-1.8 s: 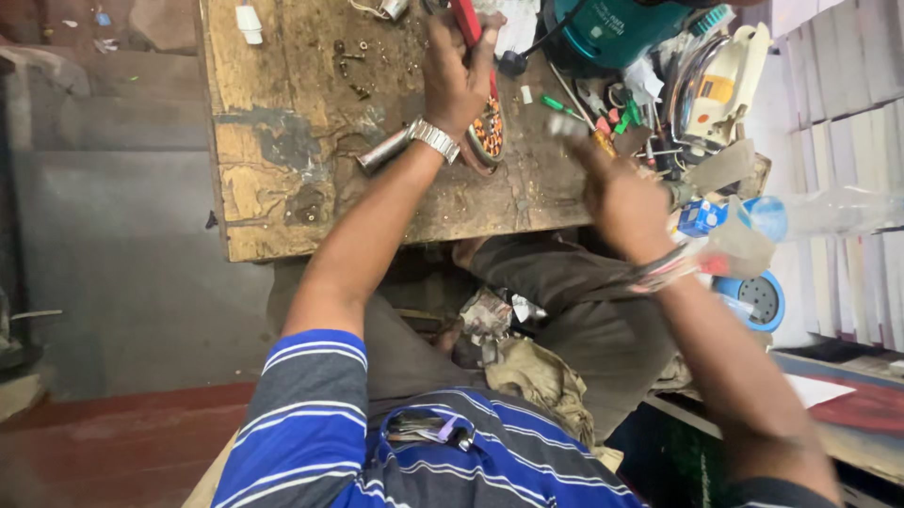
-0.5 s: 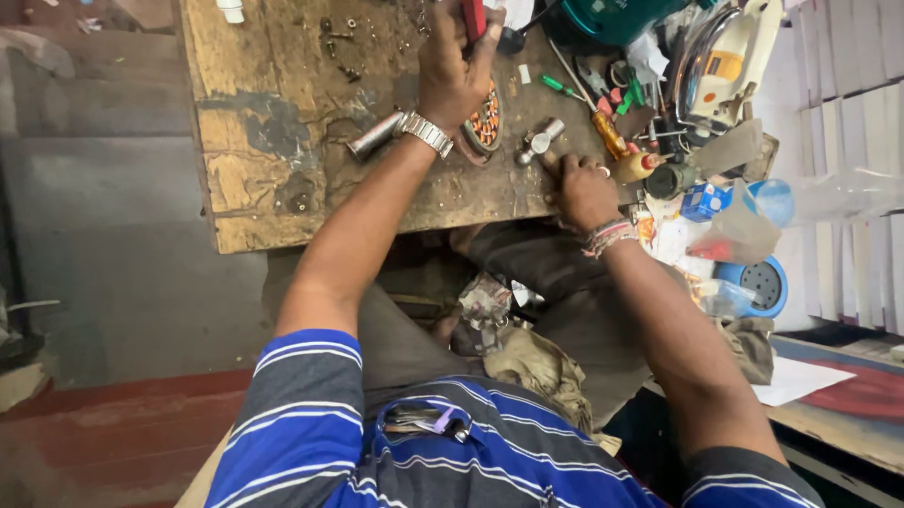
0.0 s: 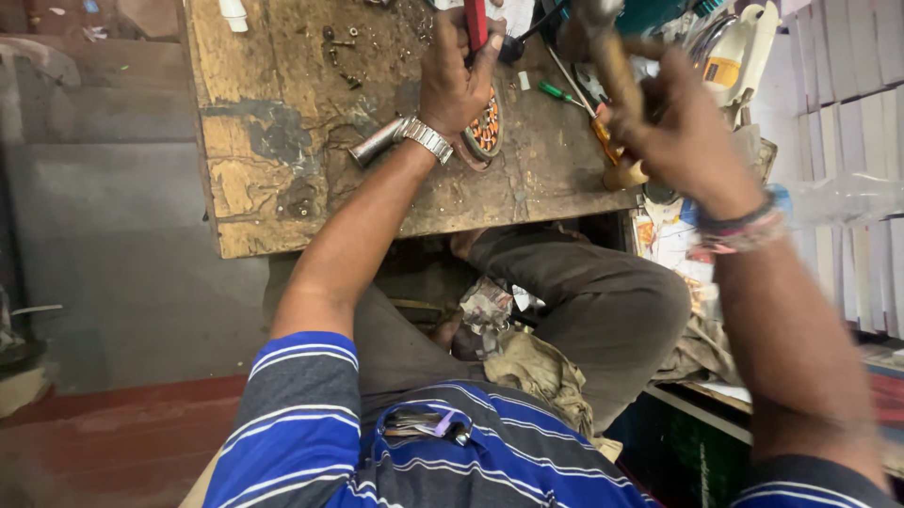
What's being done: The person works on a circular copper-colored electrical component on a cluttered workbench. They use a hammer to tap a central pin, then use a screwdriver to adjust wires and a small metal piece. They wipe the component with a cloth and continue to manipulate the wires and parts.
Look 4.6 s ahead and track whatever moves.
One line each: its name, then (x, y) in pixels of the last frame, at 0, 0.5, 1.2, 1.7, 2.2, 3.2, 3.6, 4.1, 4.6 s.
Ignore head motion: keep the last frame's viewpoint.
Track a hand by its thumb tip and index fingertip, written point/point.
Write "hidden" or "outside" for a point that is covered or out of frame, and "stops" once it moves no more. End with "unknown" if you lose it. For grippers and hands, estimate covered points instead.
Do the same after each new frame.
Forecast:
ball-peen hammer with wooden handle: (612, 56) hidden hidden hidden hidden (538, 172) (550, 217) (542, 201) (542, 201)
red flat chisel: (476, 23) (480, 23) (476, 29) (474, 25) (478, 22) (605, 91) (604, 155) (644, 156) (644, 156)
left hand: (497, 39)/(474, 13) (499, 40)/(477, 15) (497, 40)/(476, 14) (498, 40)/(472, 11) (498, 44)/(476, 21) (559, 103)/(555, 71) (577, 192)/(586, 185) (400, 141)/(391, 122) (403, 143)/(414, 144)
right hand: (610, 121)/(624, 57) (554, 33)/(563, 11) (695, 11)/(707, 29) (684, 29)/(707, 30) (619, 22)/outside (547, 233)/(547, 200) (528, 249)/(520, 239) (469, 163)/(475, 146) (470, 156)/(472, 138)

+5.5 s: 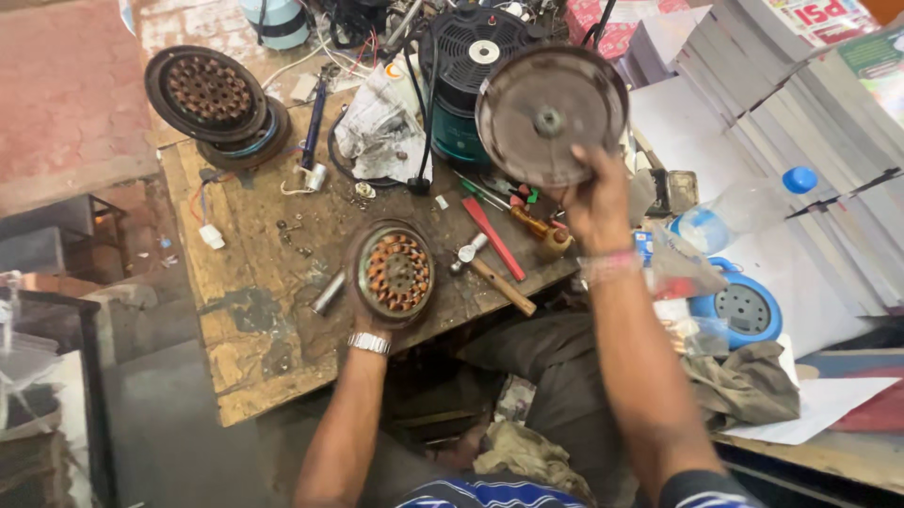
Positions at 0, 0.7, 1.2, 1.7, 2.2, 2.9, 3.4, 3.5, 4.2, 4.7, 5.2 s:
ball-peen hammer with wooden handle: (493, 275) (493, 275) hidden hidden hidden hidden hidden hidden hidden (475, 253) (485, 253)
fan motor half with copper coils and shaft: (393, 272) (393, 251) (411, 237) (450, 242) (450, 244) (463, 233) (466, 238) (465, 237) (437, 240) hidden hidden
round reddish-brown motor cover: (551, 116) (567, 212) (497, 234) (494, 239) (505, 243) (509, 244) (510, 247) (510, 246) (464, 244) (372, 263) (403, 257)
left hand: (369, 243)/(402, 230) (371, 232)/(403, 213) (388, 227)/(397, 192) (427, 232)/(437, 210) (435, 234)/(442, 210) (445, 235)/(451, 200) (448, 237)/(454, 200) (446, 236)/(453, 201) (426, 229)/(453, 210) (378, 249)/(408, 231) (400, 231)/(429, 210)
right hand: (582, 144)/(572, 128) (577, 199)/(524, 178) (495, 229)/(494, 202) (450, 241)/(454, 209) (453, 248)/(457, 210) (455, 249)/(464, 203) (462, 252)/(466, 212) (461, 256)/(465, 215) (483, 235)/(493, 214) (498, 276)/(502, 263) (492, 291)/(501, 263)

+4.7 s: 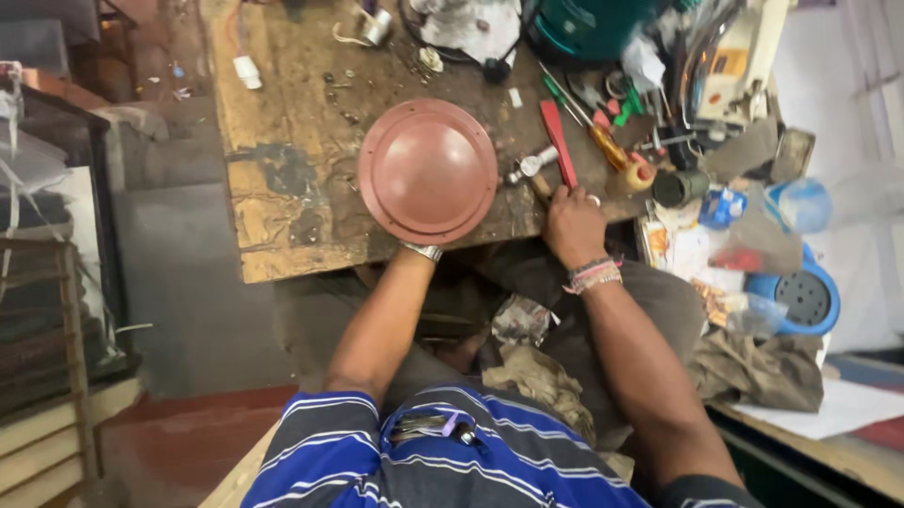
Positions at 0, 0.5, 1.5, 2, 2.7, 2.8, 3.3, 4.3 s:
ball-peen hammer with wooden handle: (540, 179) (578, 196) (625, 229) (532, 198) (536, 207) (509, 214) (540, 176) (537, 135)
fan motor half with copper coils and shaft: hidden hidden hidden hidden hidden hidden (420, 180) (503, 173)
round reddish-brown motor cover: (428, 171) (467, 173) (488, 170) (489, 174) (476, 190) (463, 192) (441, 182) hidden
left hand: (439, 156)/(476, 140) (472, 141)/(511, 122) (489, 146)/(525, 125) (496, 150)/(531, 129) (488, 163)/(519, 144) (476, 171)/(505, 154) (399, 155)/(412, 133) (508, 159)/(503, 119)
right hand: (557, 211)/(568, 197) (570, 243)/(589, 212) (569, 268)/(589, 226) (546, 248)/(560, 216) (546, 250)/(564, 225) (527, 253)/(542, 241) (557, 219)/(549, 182) (556, 255)/(560, 236)

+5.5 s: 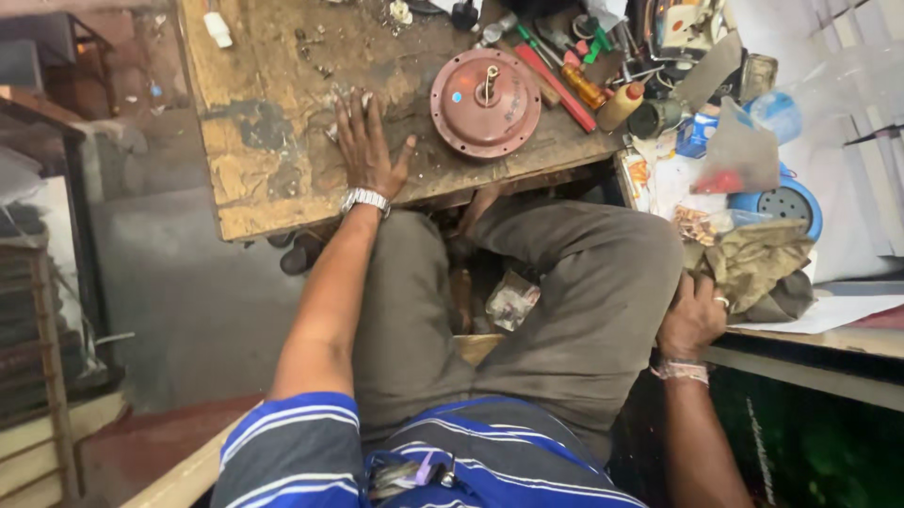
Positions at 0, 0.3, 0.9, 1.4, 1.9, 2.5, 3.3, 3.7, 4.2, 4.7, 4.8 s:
fan motor half with copper coils and shaft: (486, 103) (486, 103) (486, 103) (486, 103) (486, 103) (486, 103) (486, 103) (486, 103) (486, 103) (471, 136) (473, 134)
olive-khaki rag: hidden hidden hidden hidden hidden hidden (527, 125) (470, 196) (384, 195) (395, 162) (395, 162)
left hand: (413, 138)/(371, 92) (408, 136)/(371, 96) (380, 264)/(390, 243) (361, 312)/(362, 310) (359, 292)/(354, 287) (369, 249)/(356, 234) (489, 179)/(509, 173) (485, 206)/(484, 193) (372, 236)/(384, 188) (459, 162)/(415, 105) (465, 160)/(419, 100)
right hand: (669, 282)/(682, 269) (666, 272)/(671, 264) (651, 237)/(654, 234) (539, 320)/(544, 322) (539, 318)/(542, 321) (557, 289)/(556, 288) (540, 211)/(557, 195) (471, 275)/(481, 222) (481, 288)/(477, 263) (501, 160)/(530, 135) (502, 160)/(529, 138)

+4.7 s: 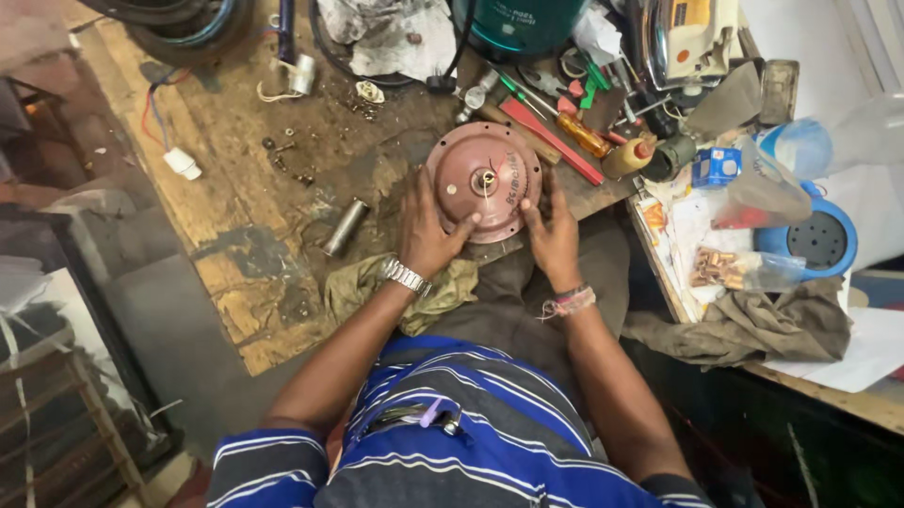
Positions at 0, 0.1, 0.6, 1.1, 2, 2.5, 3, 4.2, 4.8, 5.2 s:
fan motor half with copper coils and shaft: (483, 182) (485, 178) (458, 164) (450, 166) (451, 171) (452, 169) (451, 168) (449, 166) (458, 168) (450, 171)
small green screwdriver: hidden hidden hidden hidden hidden (529, 203) (505, 195) (488, 210) (575, 148) (539, 105)
left hand: (475, 217)/(417, 164) (481, 213)/(420, 157) (477, 179)/(433, 118) (468, 177)/(434, 121) (467, 184)/(449, 126) (465, 185)/(449, 123) (464, 184)/(461, 123) (463, 185)/(463, 125) (471, 175)/(460, 115) (324, 174)/(315, 156)
right hand: (520, 206)/(549, 172) (521, 203)/(548, 172) (504, 215)/(530, 179) (526, 175)/(529, 155) (568, 81)/(588, 47) (519, 202)/(526, 188) (495, 200)/(506, 189) (489, 223)/(492, 204) (558, 153)/(574, 143) (533, 158)/(536, 151)

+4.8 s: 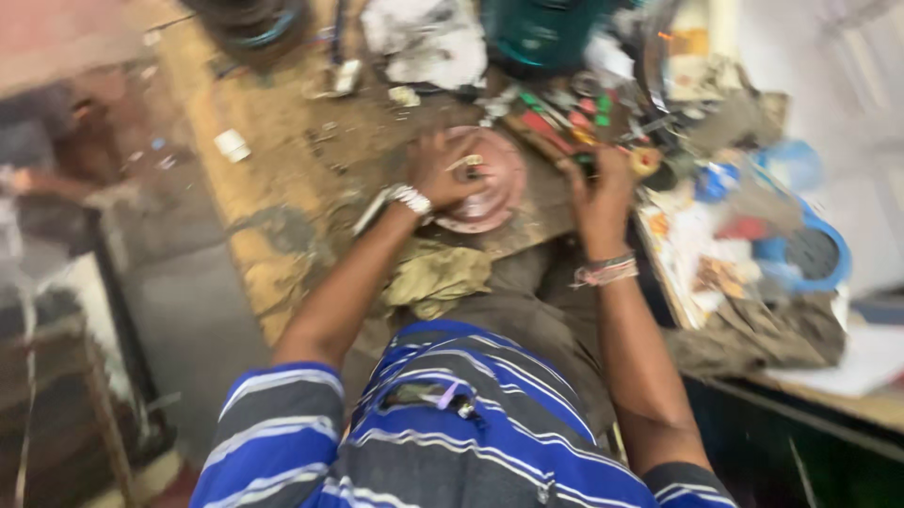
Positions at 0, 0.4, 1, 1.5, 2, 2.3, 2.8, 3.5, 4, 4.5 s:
small green screwdriver: (583, 164) (552, 124) stops
small metal screw: hidden hidden hidden (337, 176) (333, 174) (368, 180) (416, 188) (417, 201) hidden hidden
left hand: (484, 186)/(476, 130) (345, 176)/(338, 159) (332, 189)/(330, 173) (338, 180)/(338, 173) (333, 179)/(328, 169) (368, 195)/(363, 186) (412, 193)/(415, 188) (409, 203)/(411, 199) (414, 200)/(408, 199) (419, 205)/(419, 191)
right hand: (568, 167)/(583, 158) (544, 172)/(546, 165) (505, 273)/(506, 267) (433, 236)/(429, 220) (355, 180)/(351, 170) (487, 229)/(490, 219) (523, 203)/(519, 201) (508, 212)/(513, 208) (507, 216)/(509, 208) (500, 216)/(509, 205)

